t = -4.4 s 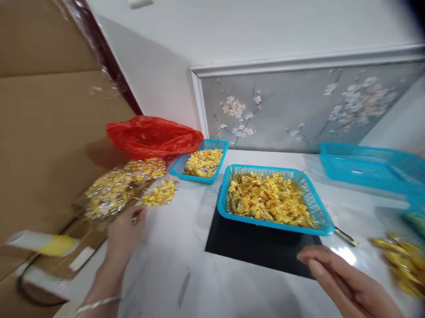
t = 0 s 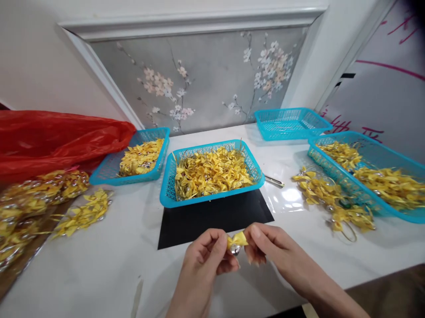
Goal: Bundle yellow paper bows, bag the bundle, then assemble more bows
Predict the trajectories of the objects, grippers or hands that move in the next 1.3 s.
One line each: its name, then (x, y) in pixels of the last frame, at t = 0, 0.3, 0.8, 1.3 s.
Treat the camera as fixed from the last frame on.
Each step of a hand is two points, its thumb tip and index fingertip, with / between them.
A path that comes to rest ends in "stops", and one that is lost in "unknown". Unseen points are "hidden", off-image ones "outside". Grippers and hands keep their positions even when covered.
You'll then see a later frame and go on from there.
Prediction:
yellow bow with silver bell: (236, 242) (239, 245) (233, 242) (232, 232)
left hand: (230, 232)/(233, 246) (236, 235)/(243, 245) (231, 227)/(236, 235) (227, 226)/(232, 230)
right hand: (247, 229)/(253, 257) (242, 243)/(246, 259) (246, 246)/(247, 262) (227, 243)/(234, 264)

